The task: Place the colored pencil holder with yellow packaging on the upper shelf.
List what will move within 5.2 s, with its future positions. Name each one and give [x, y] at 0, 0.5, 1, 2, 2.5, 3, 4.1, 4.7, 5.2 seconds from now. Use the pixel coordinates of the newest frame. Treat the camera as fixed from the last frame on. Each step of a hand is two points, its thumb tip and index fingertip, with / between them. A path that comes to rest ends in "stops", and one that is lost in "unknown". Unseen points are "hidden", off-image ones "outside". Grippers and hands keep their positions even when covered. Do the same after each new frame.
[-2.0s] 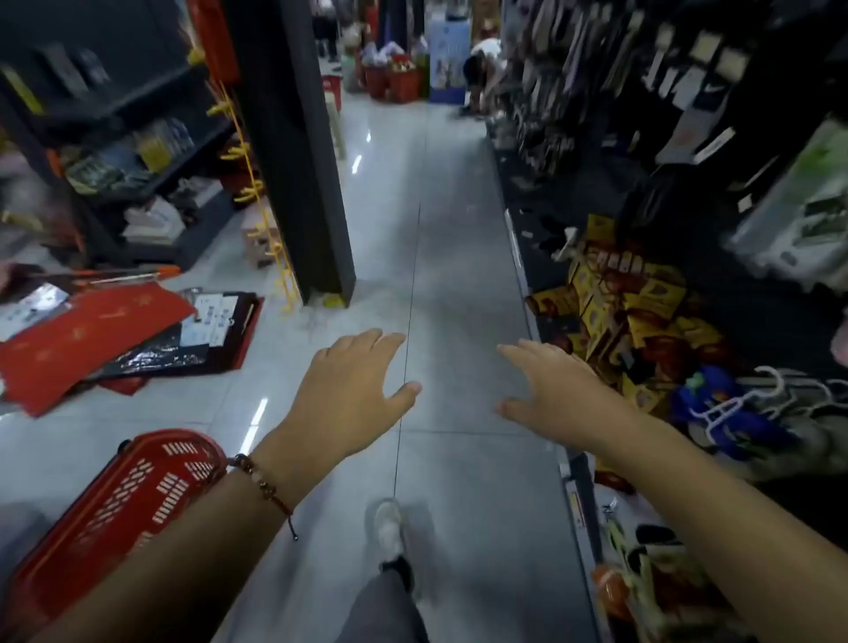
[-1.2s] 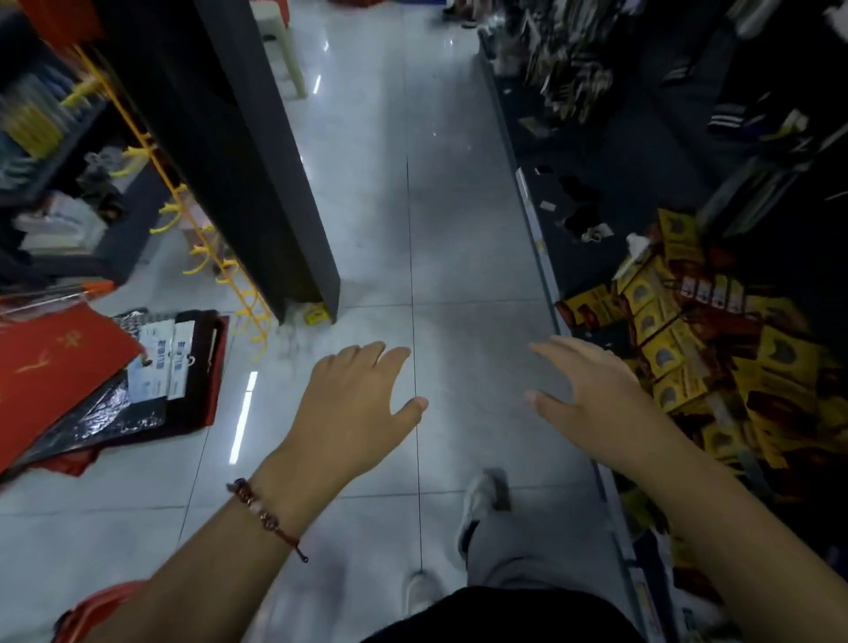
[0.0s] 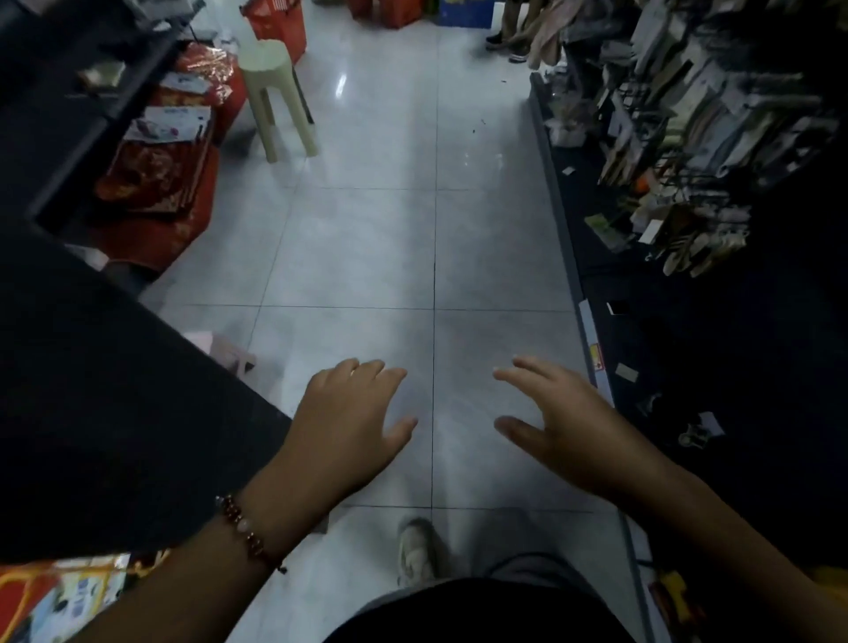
left hand: [415, 417]/[394, 381] [381, 175]/[365, 156] [268, 106]/[247, 102] [32, 47]/[1, 54] outside outside outside outside outside
right hand: [495, 419]/[491, 361] [447, 187]/[443, 170] [309, 88]/[297, 82] [53, 31]/[32, 36] outside outside outside outside outside

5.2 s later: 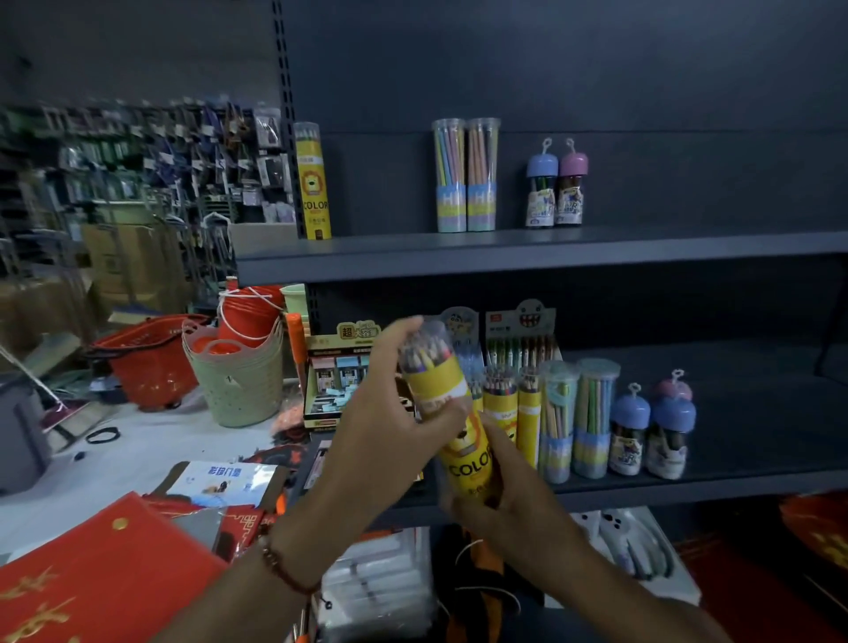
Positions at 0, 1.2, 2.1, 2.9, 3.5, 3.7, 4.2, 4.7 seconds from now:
yellow colored pencil tube: [448, 411] [345, 183] [334, 170] [345, 209] stops
slim yellow colored pencil tube: [474, 391] [474, 391] [474, 391] [474, 391] [467, 435] [466, 445] [417, 436] [372, 257]
left hand: [463, 403]/[429, 323] [349, 160]/[329, 91] [333, 154]/[316, 122] [413, 449]/[402, 419] [467, 456]/[457, 416] [479, 461]/[472, 443] [421, 428]/[422, 414] [354, 213]/[327, 125]
right hand: [442, 487]/[450, 407] [328, 210]/[335, 204] [322, 201]/[338, 179] [459, 394]/[458, 342] [455, 420]/[458, 388] [451, 425]/[449, 385] [426, 479]/[428, 435] [379, 308]/[373, 268]

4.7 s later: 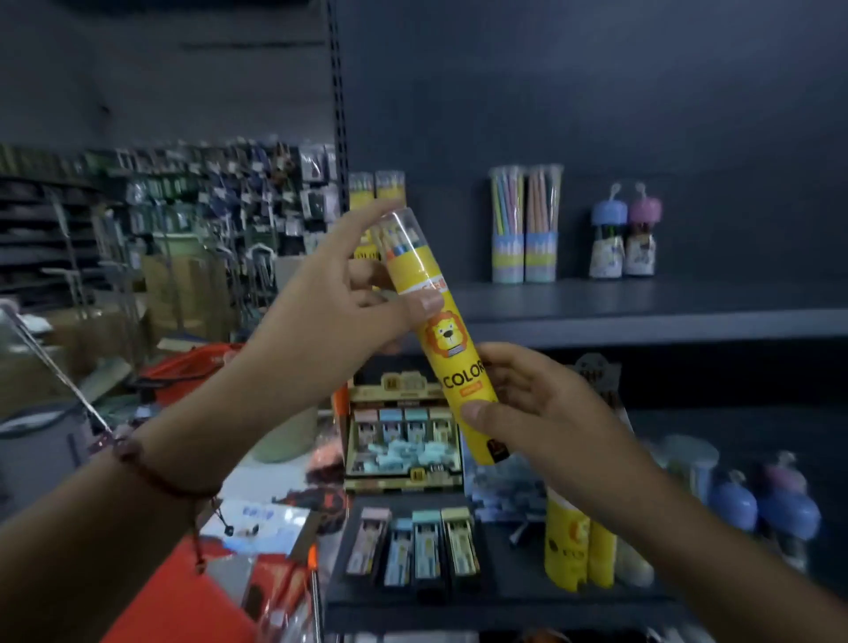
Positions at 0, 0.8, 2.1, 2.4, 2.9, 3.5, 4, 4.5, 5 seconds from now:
slim yellow colored pencil tube: [444, 335] [422, 226] [420, 244] stops
wide yellow colored pencil tube: [567, 537] [567, 537] [567, 537] [567, 537] [567, 537] [557, 538] [507, 559] [511, 508] [488, 269]
left hand: [434, 299]/[405, 199] [431, 201]/[422, 140] [446, 317]/[438, 279] [490, 472]/[487, 430] [534, 579]/[520, 530] [581, 585]/[561, 522] [540, 566]/[526, 554] [532, 538]/[428, 425] [503, 237]/[443, 127]
right hand: [459, 407]/[454, 361] [409, 264]/[415, 255] [460, 322]/[452, 260] [545, 437]/[520, 393] [571, 498]/[562, 454] [538, 532]/[550, 497] outside/[522, 560] [528, 600]/[539, 535] [510, 316]/[514, 282]

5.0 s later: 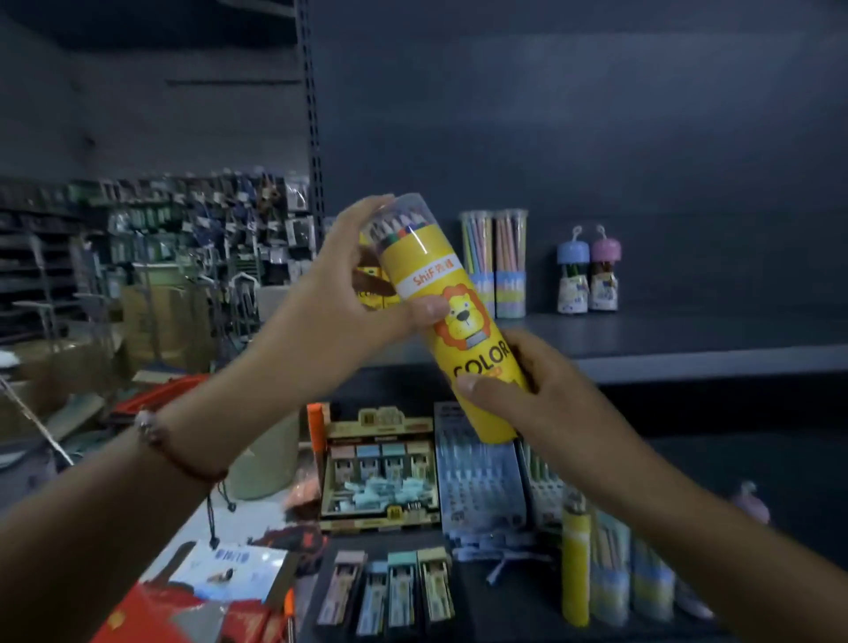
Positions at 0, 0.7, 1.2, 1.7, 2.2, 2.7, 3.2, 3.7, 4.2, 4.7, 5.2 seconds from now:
wide yellow colored pencil tube: [448, 318] [419, 272] [417, 272] [415, 269] [416, 282] stops
slim yellow colored pencil tube: [575, 559] [575, 559] [575, 559] [575, 559] [575, 559] [575, 559] [572, 578] [556, 622] [507, 607] [475, 532] [431, 264]
left hand: [449, 300]/[396, 197] [424, 254]/[412, 183] [421, 254]/[407, 193] [416, 250]/[401, 204] [442, 366]/[430, 322] [497, 579]/[487, 517] [552, 634]/[534, 569] outside/[571, 618] [503, 607]/[490, 552] [472, 522]/[448, 425] [440, 222]/[418, 130]
right hand: [459, 372]/[466, 336] [402, 300]/[409, 297] [404, 298]/[418, 292] [405, 291]/[424, 281] [446, 390]/[439, 324] [561, 515]/[555, 454] [566, 549]/[565, 517] [565, 576]/[550, 562] outside outside/[484, 584] [423, 311]/[431, 289]

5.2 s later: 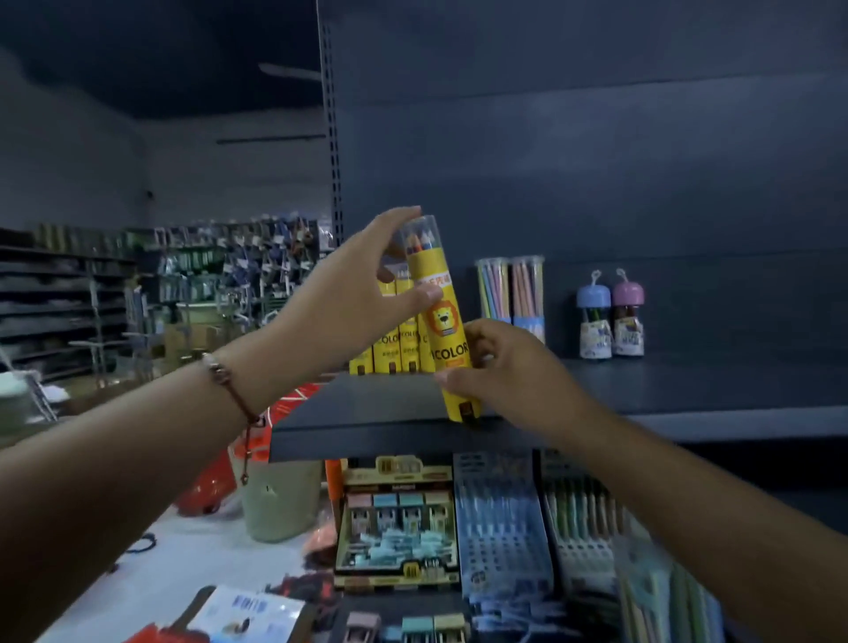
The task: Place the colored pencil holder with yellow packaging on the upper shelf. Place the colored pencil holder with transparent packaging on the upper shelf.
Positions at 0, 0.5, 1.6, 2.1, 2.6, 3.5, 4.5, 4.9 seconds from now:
slim yellow colored pencil tube: [443, 318] [459, 316] [459, 335] stops
transparent pencil tube with teal tag: [645, 590] [645, 590] [645, 590] [645, 590] outside outside [531, 360] [542, 308]
left hand: [444, 285]/[423, 199] [463, 291]/[453, 239] [455, 352]/[446, 307] outside/[541, 567] outside/[581, 630] outside [529, 346]/[484, 271] [558, 289]/[530, 224]
right hand: [430, 371]/[440, 347] [445, 344]/[454, 340] [447, 412]/[450, 345] [631, 607]/[613, 522] [635, 628]/[651, 584] outside [545, 442]/[554, 351] [540, 364]/[543, 309]

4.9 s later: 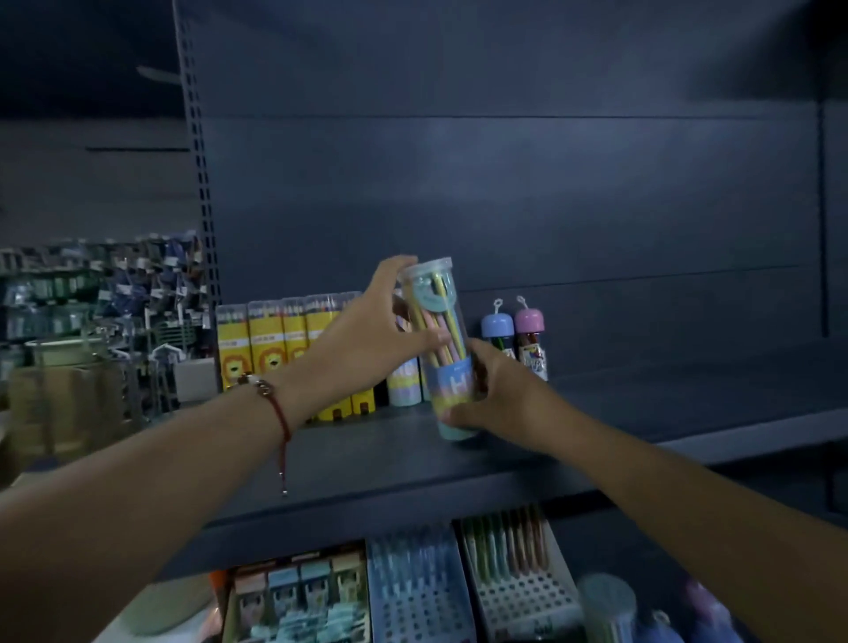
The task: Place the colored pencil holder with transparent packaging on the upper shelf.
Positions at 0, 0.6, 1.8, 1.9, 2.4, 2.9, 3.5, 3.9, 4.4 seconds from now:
transparent pencil tube with teal tag: [441, 349] [466, 344] [464, 336] stops
transparent pencil tube: [608, 610] [608, 610] [608, 610] [608, 610] [608, 610] outside outside outside outside
left hand: [453, 332]/[420, 259] [470, 325]/[450, 268] [468, 362]/[451, 315] [473, 388]/[456, 333] outside/[541, 634] outside outside outside outside
right hand: [441, 415]/[442, 350] [466, 377]/[486, 363] [455, 403]/[461, 359] [467, 423]/[468, 367] [606, 637]/[586, 552] outside outside outside outside

